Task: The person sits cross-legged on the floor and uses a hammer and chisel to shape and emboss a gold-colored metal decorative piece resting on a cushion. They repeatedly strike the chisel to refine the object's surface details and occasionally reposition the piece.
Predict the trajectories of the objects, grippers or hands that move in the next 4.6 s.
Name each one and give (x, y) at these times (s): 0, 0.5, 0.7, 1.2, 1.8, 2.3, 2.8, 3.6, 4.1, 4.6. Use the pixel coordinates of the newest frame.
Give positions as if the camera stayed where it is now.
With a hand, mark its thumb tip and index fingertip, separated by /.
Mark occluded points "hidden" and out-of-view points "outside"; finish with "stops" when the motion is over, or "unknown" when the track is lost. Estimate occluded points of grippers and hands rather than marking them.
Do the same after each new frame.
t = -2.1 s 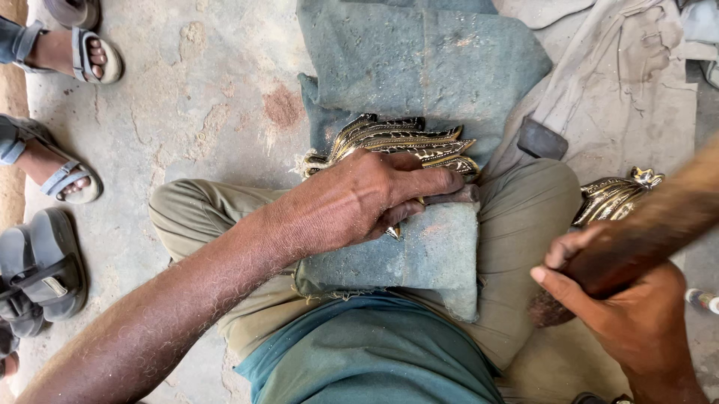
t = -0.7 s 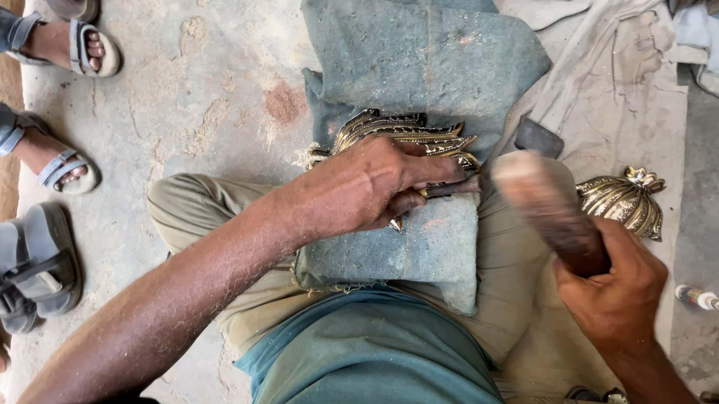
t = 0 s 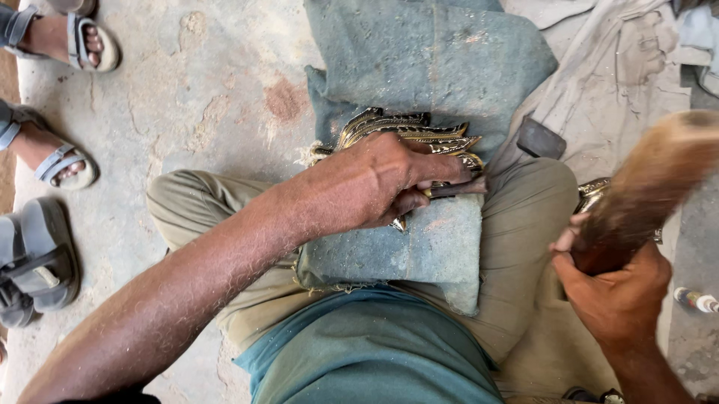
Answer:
wooden mallet stick: (643, 196) (548, 209) (556, 209) (601, 193) (637, 176) (557, 190) (631, 167) (603, 186) (623, 173) (559, 198)
dark metal chisel: (457, 189) (461, 184) (463, 185) (456, 182) (454, 177) (448, 175) stops
left hand: (431, 201)/(477, 168) (431, 197)/(482, 162) (417, 202)/(474, 168) (434, 199)/(480, 160) (428, 200)/(477, 164) (420, 198)/(474, 157) (420, 198)/(468, 161) (418, 189)/(471, 159) (414, 195)/(463, 158) (409, 198)/(448, 167)
right hand: (559, 243)/(580, 222) (555, 260)/(571, 230) (559, 252)/(578, 227) (557, 241)/(580, 222) (573, 236)/(594, 208) (564, 249)/(580, 209) (565, 234)/(583, 208) (576, 234)/(594, 204) (564, 235)/(581, 216) (576, 248)/(587, 216)

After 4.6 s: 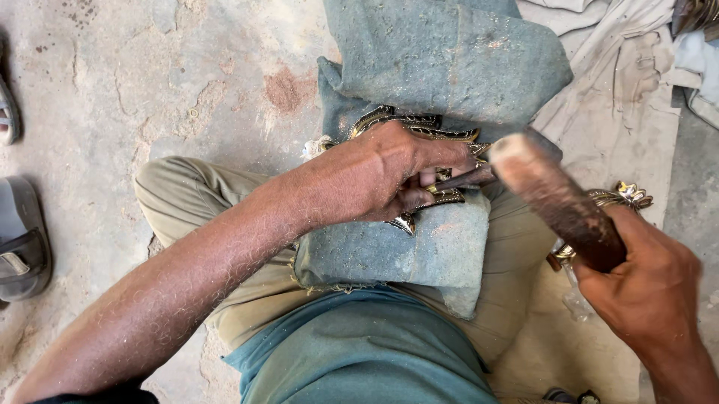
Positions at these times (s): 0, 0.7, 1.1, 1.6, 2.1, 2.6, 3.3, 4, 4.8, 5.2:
wooden mallet stick: (557, 204) (656, 181) (656, 180) (551, 198) (615, 181) (650, 205) (606, 178) (573, 188) (652, 196) (634, 168)
left hand: (421, 199)/(464, 171) (420, 204)/(475, 164) (423, 200)/(474, 156) (419, 203)/(468, 160) (424, 202)/(475, 148) (421, 198)/(474, 151) (423, 194)/(471, 155) (417, 198)/(463, 164) (415, 193)/(466, 155) (418, 199)/(472, 152)
right hand: (571, 253)/(584, 223) (575, 239)/(598, 212) (576, 231)/(598, 211) (561, 258)/(579, 226) (571, 245)/(594, 219) (576, 234)/(597, 206) (583, 239)/(601, 215) (576, 245)/(591, 213) (579, 230)/(601, 198) (576, 233)/(595, 208)

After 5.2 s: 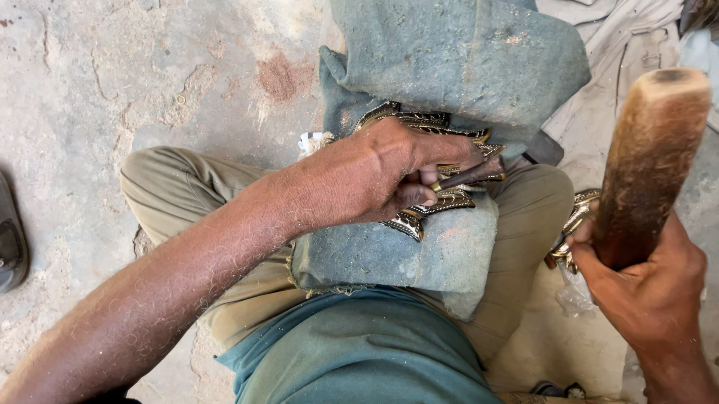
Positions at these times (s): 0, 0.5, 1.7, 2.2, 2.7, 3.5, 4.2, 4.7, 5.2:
wooden mallet stick: (645, 174) (578, 197) (552, 246) (614, 236) (556, 232) (641, 213) (660, 218) (668, 222) (678, 230)
dark metal chisel: (470, 175) (464, 174) (485, 193) (489, 192) (488, 195) (475, 181) (495, 164) (504, 183) (506, 185)
left hand: (432, 199)/(496, 155) (429, 202)/(478, 158) (447, 202)/(506, 174) (453, 198)/(514, 176) (449, 201)/(507, 180) (432, 205)/(485, 171) (471, 197)/(495, 156) (472, 198)/(509, 168) (479, 198)/(524, 171)
right hand: (582, 236)/(603, 211) (588, 245)/(604, 221) (543, 306)/(575, 269) (549, 285)/(578, 264) (540, 302)/(565, 270) (570, 287)/(589, 271) (569, 288)/(588, 264) (593, 263)/(622, 246) (596, 261)/(622, 240)

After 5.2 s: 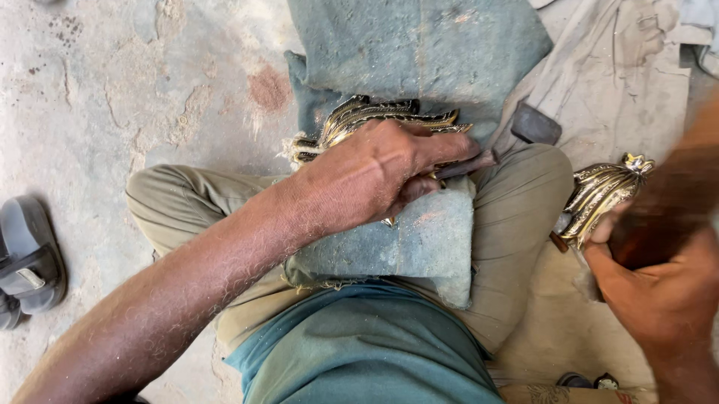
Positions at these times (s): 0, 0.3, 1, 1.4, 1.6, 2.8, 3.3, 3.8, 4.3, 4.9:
wooden mallet stick: (676, 196) (673, 204) (562, 204) (664, 198) (584, 180) (619, 172) (577, 183) (601, 173) (556, 184) (542, 192)
dark metal chisel: (465, 167) (467, 169) (468, 176) (457, 159) (455, 171) (451, 168) (455, 168) (451, 170) (451, 170) (447, 175)
left hand: (441, 183)/(481, 151) (432, 191)/(469, 152) (439, 191)/(485, 155) (425, 184)/(460, 146) (421, 186)/(461, 149) (425, 188)/(459, 150) (427, 189)/(469, 154) (422, 186)/(468, 151) (418, 185)/(462, 150) (414, 192)/(463, 153)
right hand: (590, 238)/(618, 213) (576, 236)/(594, 214) (572, 248)/(586, 225) (574, 235)/(596, 222) (573, 236)/(598, 214) (571, 224)/(594, 192) (572, 239)/(586, 206) (565, 242)/(575, 204) (565, 240)/(579, 208) (562, 243)/(580, 216)

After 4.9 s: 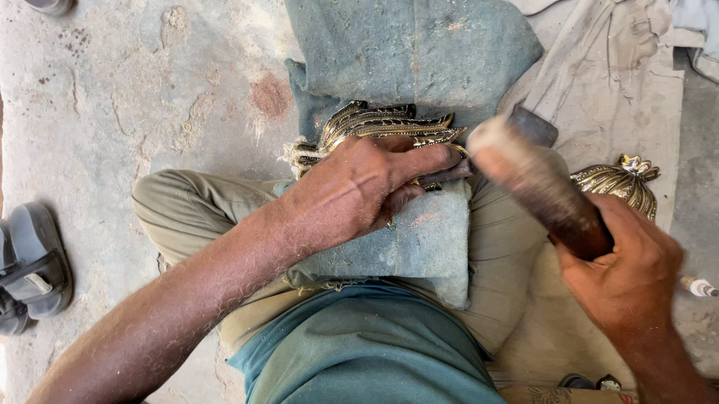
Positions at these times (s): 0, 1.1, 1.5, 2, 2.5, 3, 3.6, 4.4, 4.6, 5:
wooden mallet stick: (541, 191) hidden hidden hidden hidden hidden (507, 220) outside (700, 213) (677, 225)
dark metal chisel: (445, 175) (323, 125) (309, 136) (316, 162) (310, 169) (303, 140) (473, 112) (516, 123) (531, 146) (529, 139)
white twisted rope: hidden (395, 154) (384, 153) (400, 167) (398, 179) (417, 188) stops
left hand: (413, 192)/(460, 153) (337, 148)/(331, 119) (327, 169)/(332, 132) (312, 175)/(330, 137) (329, 191)/(332, 162) (298, 141)/(319, 121) (461, 154)/(479, 115) (500, 159)/(535, 112) (492, 178)/(535, 130) (495, 174)/(543, 114)
right hand: (562, 242)/(580, 214) (486, 227)/(481, 179) (477, 196)/(474, 178) (492, 194)/(495, 186) (480, 187)/(486, 164) (475, 189)/(480, 167) (488, 214)/(492, 199) (629, 243)/(657, 217) (622, 273)/(635, 246) (614, 281)/(621, 254)

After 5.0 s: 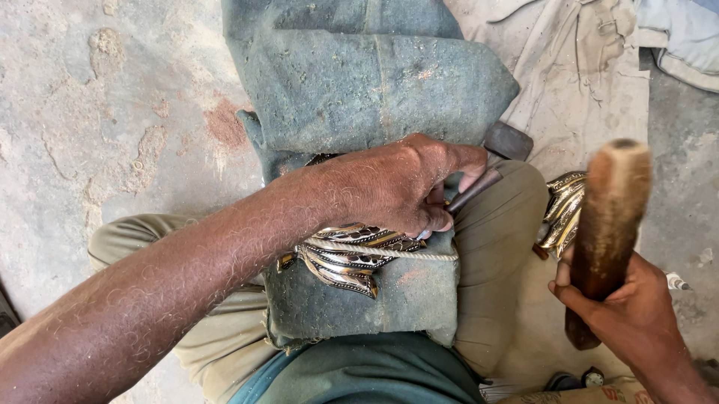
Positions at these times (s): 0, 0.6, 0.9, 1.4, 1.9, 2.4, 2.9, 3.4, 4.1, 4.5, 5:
wooden mallet stick: (607, 236) (586, 223) (639, 229) (564, 237) (618, 233) (630, 240) (515, 261) (508, 245) (463, 325) stops
dark metal chisel: (473, 191) (479, 200) (477, 201) (475, 203) (469, 201) (472, 206) (377, 152) (321, 198) (268, 203) (292, 247) (297, 258)
gold embossed lotus-shaped metal piece: (357, 240) (357, 240) (357, 240) (357, 240) (357, 240) (357, 240) (357, 240) (357, 240) (351, 201) (376, 232) (379, 230)
white twisted rope: (382, 251) (382, 251) (382, 251) (382, 251) (382, 251) (382, 251) (382, 251) (382, 251) (382, 251) (345, 291) (344, 284)
left hand: (446, 226)/(484, 164) (445, 232)/(484, 185) (442, 234)/(474, 195) (439, 234)/(484, 183) (437, 232)/(480, 185) (436, 231)/(478, 192) (364, 186)/(377, 157) (276, 223)/(310, 197) (303, 230)/(298, 191) (313, 283)/(292, 237) (313, 288)/(293, 234)
right hand: (559, 287)/(564, 263) (571, 288)/(576, 259) (575, 287)/(583, 255) (560, 291)/(564, 263) (557, 282)/(568, 252) (566, 283)/(586, 253) (493, 288)/(497, 258) (485, 272)/(493, 242) (456, 205)/(461, 170) (462, 231)/(469, 220) (467, 235)/(473, 225)

